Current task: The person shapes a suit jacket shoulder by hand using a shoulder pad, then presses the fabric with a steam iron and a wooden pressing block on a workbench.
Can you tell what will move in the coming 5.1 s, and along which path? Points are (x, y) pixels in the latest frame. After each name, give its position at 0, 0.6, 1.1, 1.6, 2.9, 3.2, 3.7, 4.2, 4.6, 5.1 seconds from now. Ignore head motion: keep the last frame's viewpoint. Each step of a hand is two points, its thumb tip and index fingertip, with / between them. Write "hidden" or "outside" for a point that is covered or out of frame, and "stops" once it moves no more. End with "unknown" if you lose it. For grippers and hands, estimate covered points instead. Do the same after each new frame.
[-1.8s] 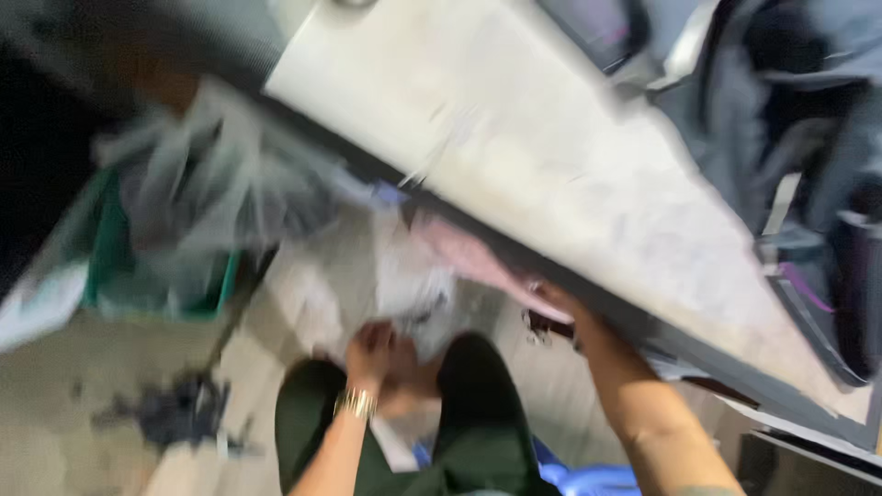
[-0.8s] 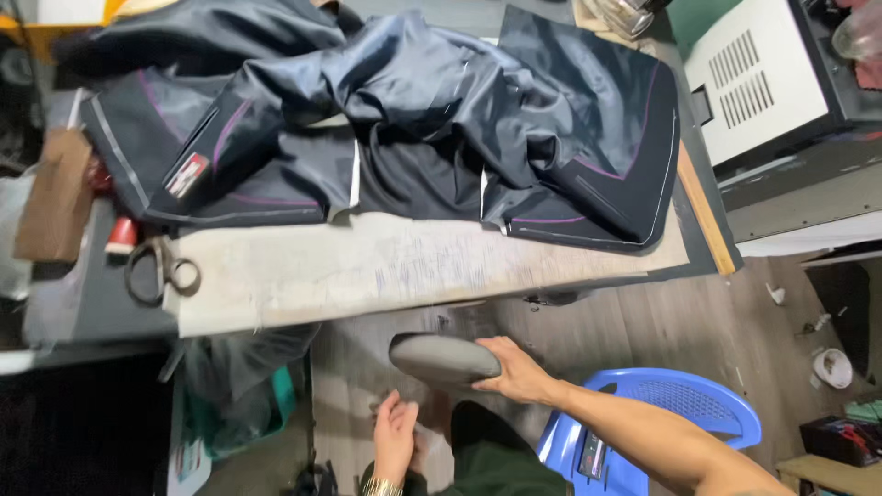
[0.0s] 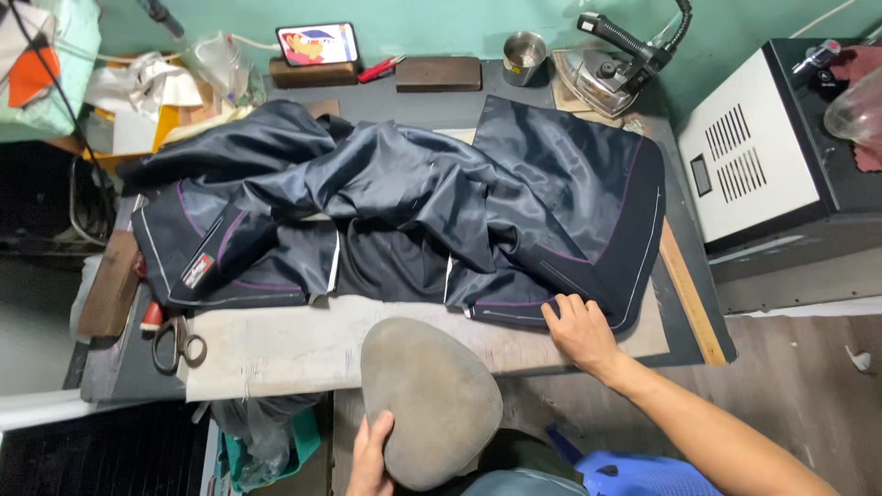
grey tailor's pressing cushion: (430, 400) (452, 358) (416, 347) (375, 326) (385, 316) (389, 295) (407, 335) (427, 343) (391, 316) (387, 314)
dark navy suit jacket: (393, 214) (385, 223) (376, 226) (360, 234) (314, 247) (310, 248) (314, 269) (320, 261) (311, 257) (305, 250)
left hand: (387, 415)/(388, 401) (411, 328)/(423, 315) (406, 320)/(398, 310) (302, 278)/(360, 271) (325, 234)/(333, 277) (288, 296)/(321, 268) (319, 326)/(329, 299) (346, 330)/(349, 311) (303, 305)/(319, 279) (279, 287)/(302, 274)
right hand: (564, 311)/(553, 309) (542, 361)/(533, 334) (507, 388)/(506, 361) (432, 407)/(442, 377) (499, 334)/(458, 310) (494, 307)/(450, 289) (499, 269)/(487, 296) (399, 222)/(412, 211) (423, 188)/(435, 184) (454, 249)/(435, 260)

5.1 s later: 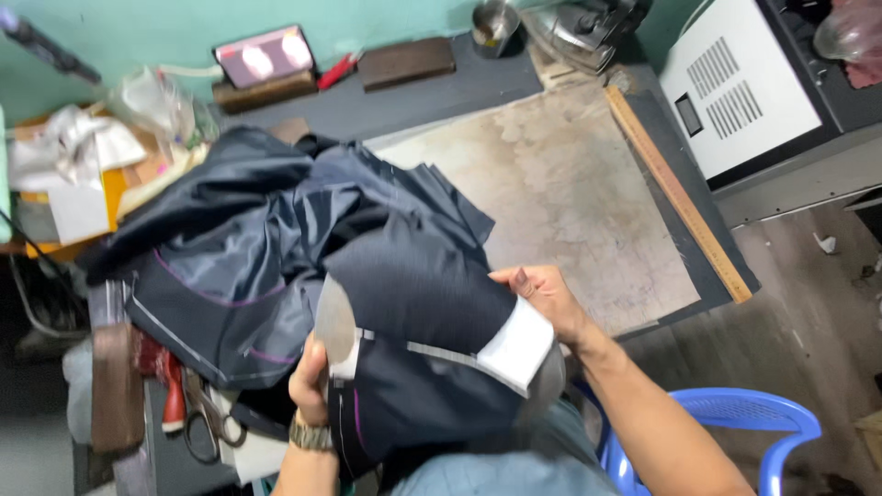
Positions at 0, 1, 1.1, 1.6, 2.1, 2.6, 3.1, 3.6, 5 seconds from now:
grey tailor's pressing cushion: (438, 344) (398, 358) (395, 355) (434, 347) (410, 429) (422, 245) (499, 235) (498, 225) (497, 243)
dark navy suit jacket: (317, 289) (278, 288) (281, 290) (295, 290) (269, 291) (326, 267) (371, 251) (389, 235) (378, 248)
left hand: (320, 350)/(337, 326) (274, 360)/(297, 324) (271, 354)/(296, 323) (331, 332)/(359, 300) (189, 378)/(197, 379) (316, 206)/(341, 201) (451, 202)/(452, 198) (432, 247)/(434, 246) (444, 234)/(418, 226)
right hand: (513, 273)/(484, 282) (413, 276)/(374, 257) (428, 272)/(418, 260) (467, 279)/(446, 271) (412, 228)/(421, 194) (476, 253)/(457, 252) (554, 249)/(538, 271) (552, 256)/(568, 242) (543, 266)/(534, 272)

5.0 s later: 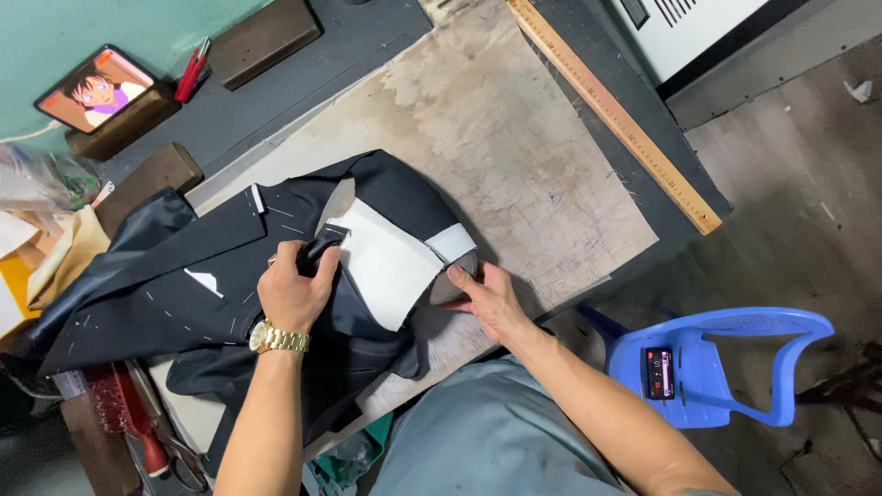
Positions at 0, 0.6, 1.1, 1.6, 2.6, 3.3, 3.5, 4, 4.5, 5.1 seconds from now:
dark rectangular pressing block: (263, 40) (263, 40) (263, 40) (263, 40) (263, 40) (263, 40) (263, 40) (263, 40) (264, 55) (282, 198)
left hand: (338, 250)/(306, 249) (347, 260)/(315, 250) (339, 263)/(333, 241) (388, 251)/(366, 233) (418, 268)/(367, 230) (414, 265)/(369, 227) (407, 256)/(370, 225) (267, 105)/(251, 71) (283, 95)/(248, 45) (279, 225)/(291, 170)
right hand: (447, 264)/(451, 264) (424, 262)/(421, 257) (400, 279)/(395, 288) (406, 229)/(402, 230) (338, 187)/(337, 181) (340, 159)/(335, 151) (342, 175)/(336, 157) (333, 156)/(334, 145) (341, 184)/(346, 167) (341, 160)/(351, 155)

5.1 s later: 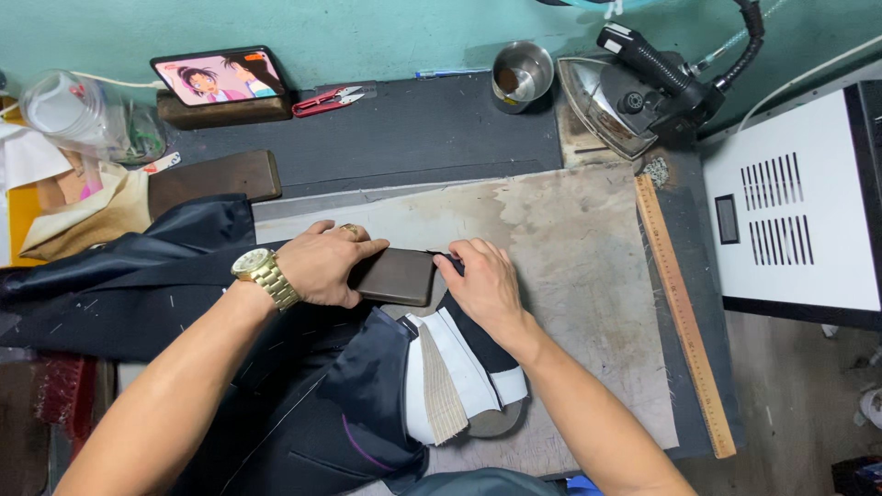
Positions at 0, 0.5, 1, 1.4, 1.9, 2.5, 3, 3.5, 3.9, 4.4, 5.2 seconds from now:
dark navy suit jacket: (296, 358) (288, 355) (291, 354) (286, 349) (298, 340) (310, 338) (303, 341) (307, 342) (313, 340) (300, 385) (334, 378)
dark rectangular pressing block: (369, 273) (373, 264) (366, 255) (368, 254) (378, 224) (383, 230) (382, 227) (397, 219) stops
left hand: (355, 298)/(385, 242) (370, 298)/(394, 237) (356, 284)/(388, 229) (353, 279)/(390, 229) (375, 238)/(405, 224) (384, 241)/(409, 227) (385, 240)/(417, 226) (402, 237)/(429, 225) (434, 327)/(449, 302) (451, 375)/(442, 350) (460, 378)/(451, 345)
right hand: (441, 260)/(450, 255) (477, 352)/(475, 348) (411, 402)/(415, 390) (436, 252)/(440, 233) (440, 243)/(445, 232) (462, 319)/(456, 311) (455, 254)/(457, 247) (447, 253)/(453, 244) (482, 364)/(483, 358) (480, 403)/(486, 392) (487, 473)/(488, 458)

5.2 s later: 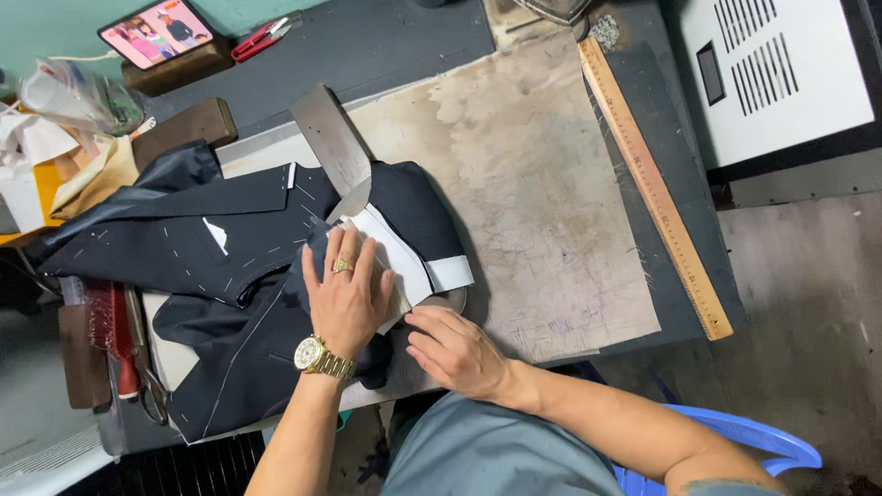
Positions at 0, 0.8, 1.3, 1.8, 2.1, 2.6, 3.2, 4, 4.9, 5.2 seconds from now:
left hand: (390, 272)/(373, 240) (409, 282)/(377, 230) (417, 302)/(374, 235) (414, 306)/(372, 236) (405, 303)/(374, 236) (399, 306)/(375, 232) (412, 309)/(362, 226) (406, 316)/(356, 228) stops
right hand: (407, 347)/(410, 336) (363, 333)/(359, 354) (372, 334)/(368, 348) (412, 353)/(415, 346) (401, 367)/(403, 352) (376, 325)/(376, 344) (377, 348)/(378, 342) (365, 330)/(357, 352) (389, 341)/(384, 318) (403, 341)/(397, 322)

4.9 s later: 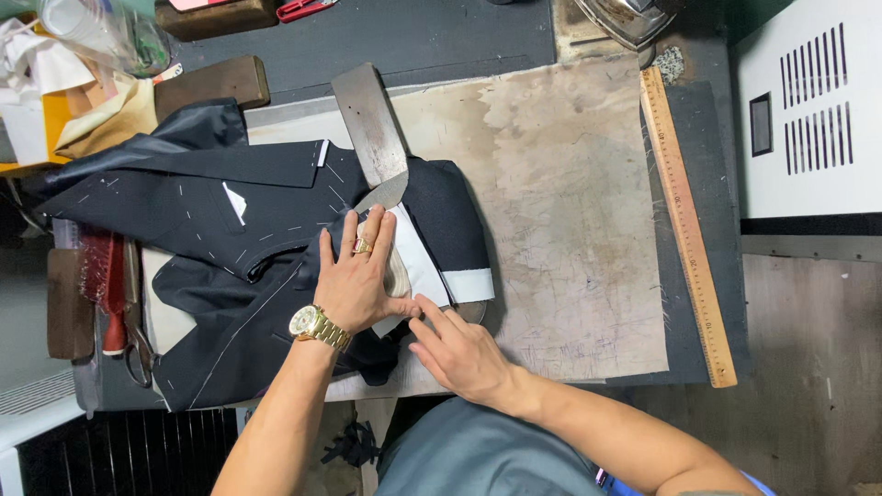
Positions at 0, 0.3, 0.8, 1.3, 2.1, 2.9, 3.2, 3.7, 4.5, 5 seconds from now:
dark navy suit jacket: (273, 248) (274, 243) (273, 235) (270, 235) (253, 264) (253, 270) (257, 265) (257, 263) (259, 265) (263, 266)
steam iron with black handle: (627, 19) (627, 19) (627, 19) outside (483, 311) (460, 277) (429, 228) (439, 224) (449, 242) (461, 268)
right hand: (412, 342)/(410, 318) (425, 344)/(422, 324) (628, 13)/outside outside (478, 298)/(505, 288) (446, 263)/(488, 259) (399, 196)/(445, 191) (404, 183)/(445, 179) (421, 204)/(463, 208) (436, 240)/(473, 245)

